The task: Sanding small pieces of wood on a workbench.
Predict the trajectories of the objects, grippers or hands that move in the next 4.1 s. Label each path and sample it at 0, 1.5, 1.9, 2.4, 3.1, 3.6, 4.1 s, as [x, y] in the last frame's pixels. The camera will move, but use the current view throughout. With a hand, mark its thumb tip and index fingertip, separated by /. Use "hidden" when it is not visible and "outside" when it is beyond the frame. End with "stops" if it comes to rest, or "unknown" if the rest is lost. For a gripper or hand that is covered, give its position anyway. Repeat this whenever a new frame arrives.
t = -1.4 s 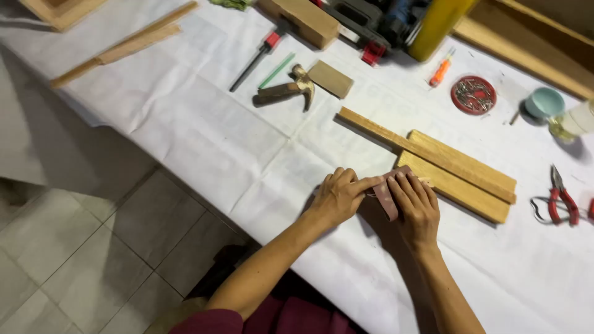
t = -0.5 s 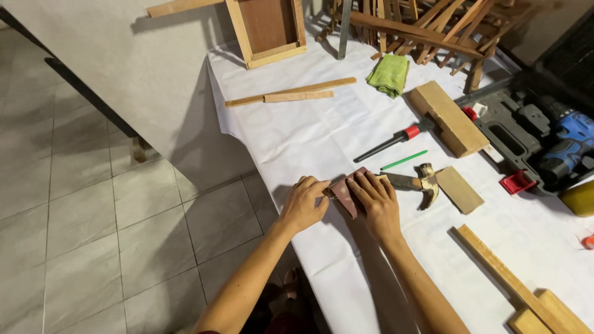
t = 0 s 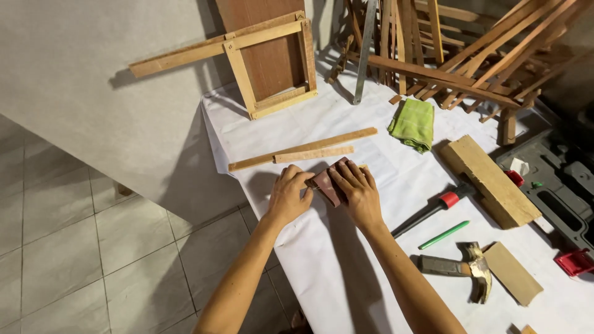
reddish-brown sandpaper: [328, 183] [407, 191] [447, 219] [445, 224] [474, 219] [466, 224] [466, 224]
short thin wooden strip: [336, 178] [306, 160] [306, 160] [306, 160] [306, 160] [306, 160] [316, 157]
left hand: [309, 190]/[312, 176] [392, 195]/[402, 183] [435, 217]/[448, 207] [432, 220]/[445, 212] [407, 201]/[422, 192] [325, 174]/[330, 163] [303, 170]/[309, 156]
right hand: [336, 188]/[331, 166] [415, 201]/[417, 176] [458, 241]/[461, 204] [458, 250]/[457, 211] [438, 213]/[428, 186] [343, 175]/[332, 156] [326, 173]/[313, 150]

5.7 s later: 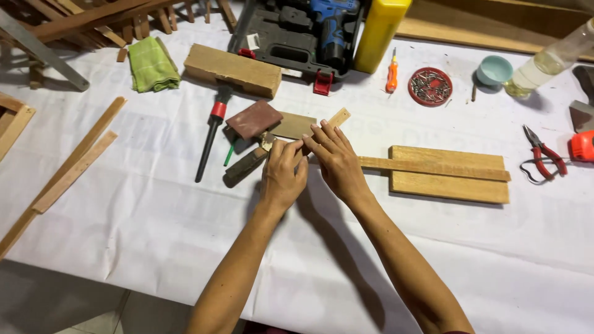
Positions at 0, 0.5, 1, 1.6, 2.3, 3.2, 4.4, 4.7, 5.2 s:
short thin wooden strip: [316, 141] [413, 168] [437, 190] [429, 212] [421, 206] [419, 200] [423, 205] stops
long wooden strip: [416, 167] [416, 167] [416, 167] [416, 167] [411, 153] [414, 151] [409, 158] stops
left hand: [305, 158]/[301, 141] [402, 182]/[398, 172] [439, 206]/[432, 189] [416, 187]/[422, 173] [414, 155]/[418, 145] [433, 159]/[426, 149] [357, 177]/[352, 166] [379, 151]/[379, 138] [422, 96]/[430, 90]
right hand: [322, 154]/[306, 135] [414, 181]/[403, 161] [446, 204]/[439, 185] [450, 191]/[450, 170] [446, 164]/[445, 150] [448, 159]/[445, 147] [365, 183]/[357, 162] [387, 156]/[384, 133] [452, 110]/[443, 96]

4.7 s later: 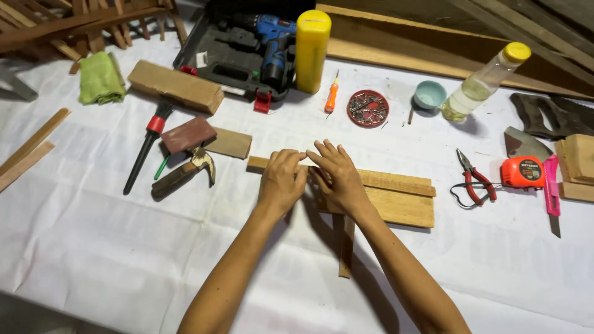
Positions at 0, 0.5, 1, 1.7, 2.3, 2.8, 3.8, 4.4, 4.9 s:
small metal nail: hidden hidden hidden hidden hidden hidden hidden [363, 117] [263, 147]
left hand: [302, 168]/[303, 156] [361, 120]/[369, 114] [374, 116]/[378, 115] [370, 116]/[372, 112] [369, 110]/[370, 111] [375, 105]/[377, 105] [376, 110]/[373, 113] [362, 119]/[357, 121] [264, 151]/[260, 152]
right hand: [312, 174]/[308, 151] [390, 134]/[381, 120] [392, 129]/[383, 117] [394, 130]/[385, 116] [384, 123]/[379, 111] [382, 119]/[382, 117] [391, 120]/[388, 112] [367, 119]/[367, 112] [270, 154]/[260, 143]

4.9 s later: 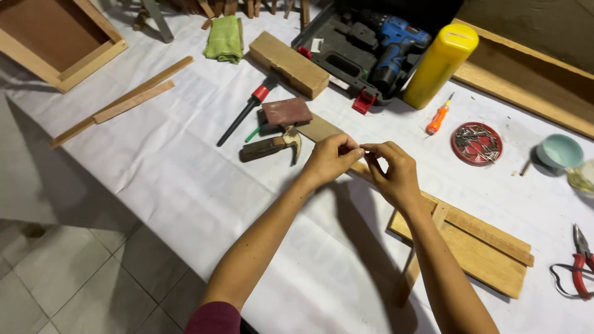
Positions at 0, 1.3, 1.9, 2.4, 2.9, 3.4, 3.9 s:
claw hammer: [276, 145] [280, 151] [432, 202] [440, 210] [436, 205] stops
small metal nail: [362, 149] [321, 183] [473, 244] hidden hidden hidden hidden
left hand: [361, 153]/[355, 152] [290, 158]/[286, 149] [457, 216]/[440, 193] [445, 215]/[438, 194] [451, 205]/[439, 193] [451, 209]/[441, 193] [448, 210]/[439, 193]
right hand: [370, 160]/[363, 146] [325, 188]/[326, 182] [475, 249]/[477, 244] [466, 242]/[469, 239] [469, 238]/[470, 236] stops

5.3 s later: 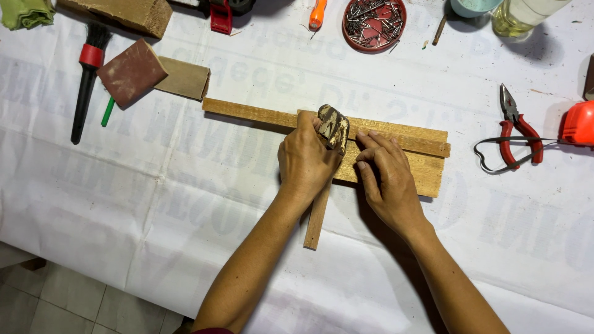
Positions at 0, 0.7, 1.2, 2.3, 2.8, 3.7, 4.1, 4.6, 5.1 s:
short thin wooden strip: [323, 188] [323, 190] [322, 192] [316, 200] [317, 200] [320, 195] stops
claw hammer: [329, 134] [329, 134] [329, 136] [325, 139] [326, 138] [321, 132] [323, 132] [325, 128] [322, 124]
small metal nail: hidden hidden [351, 147] hidden hidden [344, 131] [342, 132] [341, 132] [341, 127]
left hand: [338, 140]/[318, 126] [338, 141]/[318, 125] [337, 148]/[316, 127] [338, 156]/[313, 132] [335, 154]/[312, 131] [333, 141]/[318, 129] [334, 139]/[321, 125] stops
right hand: [358, 163]/[359, 162] [358, 163]/[360, 163] [358, 155]/[357, 151] [348, 133]/[349, 127] [353, 130]/[350, 126] [342, 131]/[348, 129] [343, 134]/[347, 133] [342, 134]/[346, 132] [343, 129]/[347, 128]

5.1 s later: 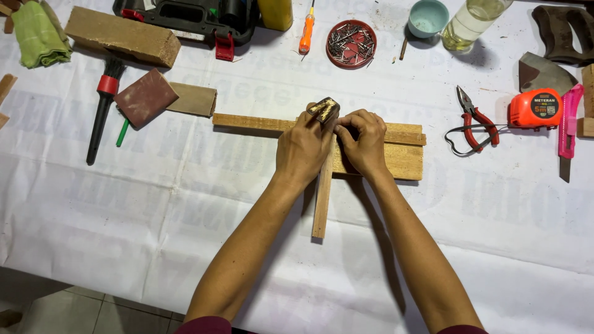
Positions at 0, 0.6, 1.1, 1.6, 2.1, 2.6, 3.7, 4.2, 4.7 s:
claw hammer: [322, 117] [316, 116] [321, 107] [326, 113] [308, 119] [311, 124] [317, 117] [318, 119] [304, 130]
left hand: [334, 124]/[323, 121] [330, 123]/[321, 136] [335, 112]/[324, 119] [337, 127]/[325, 130] [324, 139]/[319, 144] [334, 143]/[325, 145] [326, 127]/[322, 133] [327, 132]/[322, 138] [323, 146]/[315, 144]

